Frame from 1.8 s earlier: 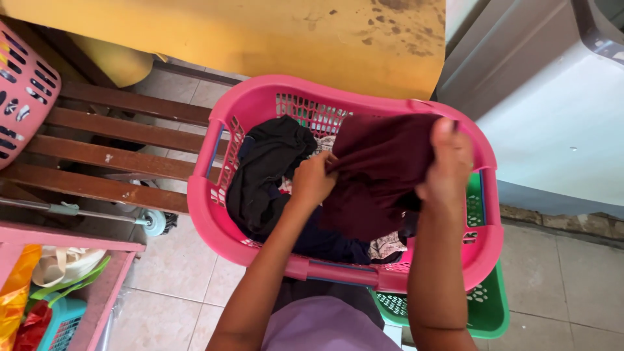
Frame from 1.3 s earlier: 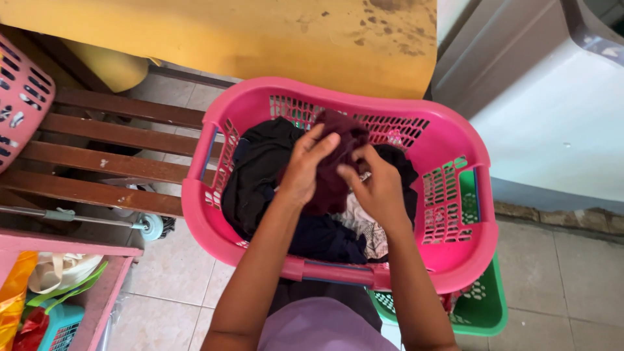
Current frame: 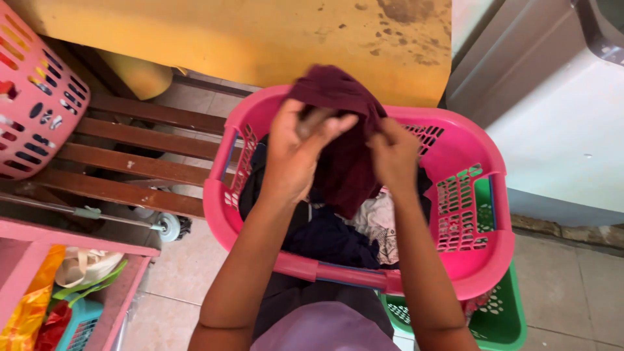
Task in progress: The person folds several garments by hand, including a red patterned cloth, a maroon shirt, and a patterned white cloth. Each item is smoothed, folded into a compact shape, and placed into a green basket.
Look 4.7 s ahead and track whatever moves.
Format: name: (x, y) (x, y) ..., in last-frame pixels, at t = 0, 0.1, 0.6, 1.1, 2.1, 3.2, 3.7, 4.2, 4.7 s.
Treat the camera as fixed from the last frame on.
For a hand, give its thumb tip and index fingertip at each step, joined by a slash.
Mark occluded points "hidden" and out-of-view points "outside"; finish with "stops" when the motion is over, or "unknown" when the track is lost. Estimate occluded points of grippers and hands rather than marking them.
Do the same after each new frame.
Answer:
maroon shirt: (341, 141) (337, 131) (376, 172) (372, 169) (334, 170) (375, 139) (322, 165) (383, 169) (350, 163)
left hand: (335, 121)/(326, 89) (329, 125)/(300, 94) (331, 152)/(331, 141) (328, 159)/(328, 139) (305, 140)/(284, 121) (326, 150)/(327, 127) (299, 130)/(291, 126) (365, 180)/(344, 148) (342, 121)/(349, 124)
right hand: (375, 128)/(374, 127) (399, 122)/(391, 113) (442, 99)/(464, 94) (416, 141)/(410, 125) (380, 163)/(382, 170) (454, 106)/(472, 85) (385, 146)/(394, 163) (438, 110)/(427, 117) (340, 183)/(364, 171)

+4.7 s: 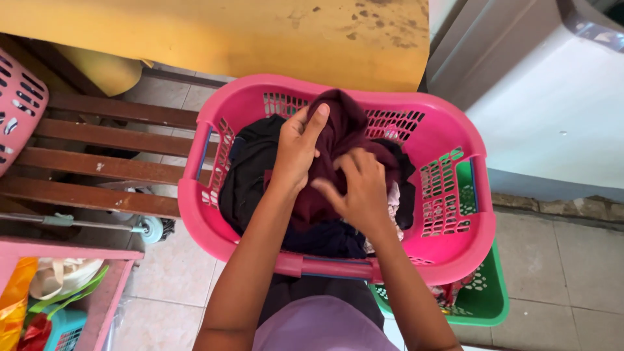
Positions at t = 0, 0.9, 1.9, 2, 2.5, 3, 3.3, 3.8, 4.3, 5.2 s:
maroon shirt: (333, 154) (355, 160) (357, 144) (348, 145) (373, 168) (401, 154) (360, 190) (368, 177) (381, 185) (389, 176)
left hand: (323, 111)/(331, 113) (306, 176)/(299, 159) (354, 124)/(364, 105) (344, 115)/(355, 97) (308, 205)/(307, 184) (307, 205)/(287, 203) (326, 199)/(314, 184) (344, 212)/(333, 189) (345, 157)/(344, 146) (319, 162)/(317, 149)
right hand: (324, 176)/(348, 162) (413, 126)/(432, 116) (346, 163)/(353, 154) (345, 154)/(351, 141) (416, 140)/(416, 128) (506, 121)/(504, 118) (391, 197)/(396, 170) (368, 219)/(368, 203) (393, 136)/(398, 141) (462, 137)/(454, 115)

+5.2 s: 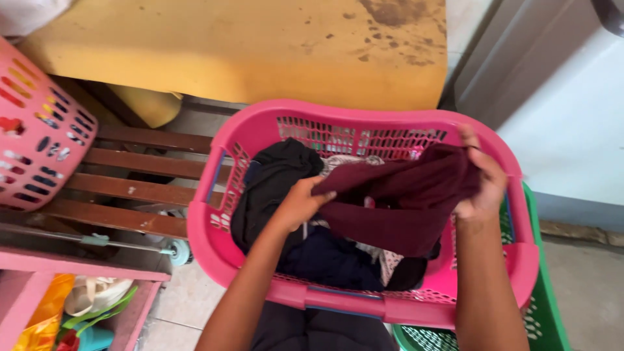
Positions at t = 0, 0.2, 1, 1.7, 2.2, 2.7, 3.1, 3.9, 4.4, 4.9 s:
maroon shirt: (398, 200) (365, 195) (370, 202) (395, 191) (333, 219) (391, 180) (355, 198) (351, 190) (336, 201) (384, 205)
left hand: (327, 185)/(326, 173) (307, 158)/(328, 147) (323, 168)/(341, 160) (320, 193)/(325, 166) (339, 180)/(356, 156) (323, 197)/(327, 178) (326, 174)/(339, 134) (326, 156)/(349, 149) (304, 138)/(339, 143) (360, 207)/(352, 187)
right hand: (472, 159)/(463, 136) (392, 188)/(398, 156) (402, 164)/(402, 155) (459, 175)/(448, 148) (359, 203)/(359, 171) (456, 158)/(441, 151) (397, 167)/(401, 155) (405, 175)/(422, 137) (344, 206)/(342, 198) (442, 164)/(429, 156)

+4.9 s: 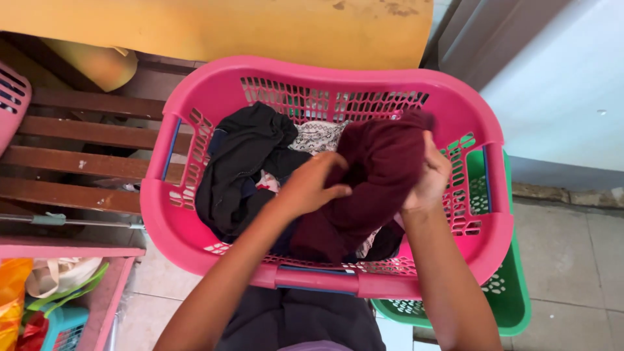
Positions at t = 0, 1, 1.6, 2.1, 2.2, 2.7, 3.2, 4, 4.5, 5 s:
maroon shirt: (369, 183) (386, 185) (325, 168) (355, 183) (360, 169) (365, 152) (331, 164) (274, 131) (311, 108) (329, 156)
left hand: (343, 185)/(335, 163) (371, 150)/(370, 147) (307, 79)/(325, 93) (356, 172)/(345, 150) (326, 159)/(324, 141) (266, 123)/(284, 113) (292, 133)/(244, 100) (128, 69)/(119, 50) (228, 75)/(248, 45) (195, 90)/(212, 88)
right hand: (433, 137)/(419, 129) (465, 141)/(444, 129) (373, 162)/(376, 140) (434, 152)/(421, 146) (480, 145)/(461, 150) (442, 170)/(447, 125) (389, 157)/(379, 148) (378, 172)/(394, 152) (363, 159)/(356, 150) (532, 140)/(557, 132)

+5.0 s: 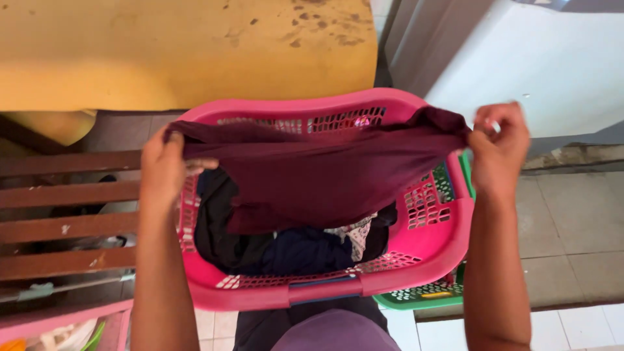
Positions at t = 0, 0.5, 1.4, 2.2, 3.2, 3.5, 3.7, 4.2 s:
maroon shirt: (312, 171) (381, 187) (448, 175) hidden hidden hidden hidden hidden
white patterned cloth: (353, 232) (353, 232) (353, 232) (316, 182) (223, 186) (289, 200) (268, 220) (195, 220)
left hand: (181, 128)/(195, 123) (376, 218)/(361, 166) (409, 232)/(404, 197) (266, 225)/(245, 198) (200, 200)/(164, 177) (193, 179)/(198, 171) (193, 145)/(222, 145) (68, 204)/(122, 172)
right hand: (473, 135)/(489, 128) (391, 204)/(395, 171) (455, 189)/(479, 166) (321, 202)/(322, 182) (325, 126)/(325, 96) (457, 80)/(451, 73) (432, 158)/(427, 111) (297, 163)/(293, 109)

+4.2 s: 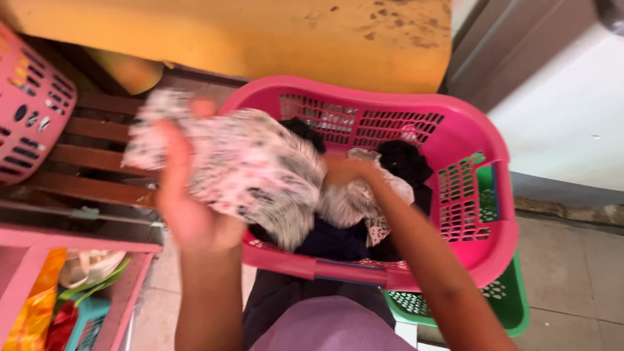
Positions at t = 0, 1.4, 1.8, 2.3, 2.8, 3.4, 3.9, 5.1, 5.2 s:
white patterned cloth: (258, 174) (328, 191) (350, 204) (349, 194) (346, 184) (325, 181) (370, 183) (337, 199) (333, 197)
left hand: (161, 134)/(208, 117) (317, 153)/(308, 146) (350, 186)/(325, 149) (342, 169)/(346, 162) (346, 198)/(319, 135) (334, 176)/(336, 150) (350, 204)/(332, 150) (325, 162)/(329, 154) (323, 159)/(331, 153)
right hand: (335, 151)/(342, 98) (342, 194)/(346, 170) (372, 176)/(364, 159) (394, 152)/(413, 128) (397, 173)/(399, 154) (355, 195)/(354, 163) (436, 150)/(411, 136) (400, 169)/(410, 155) (372, 188)/(373, 181)

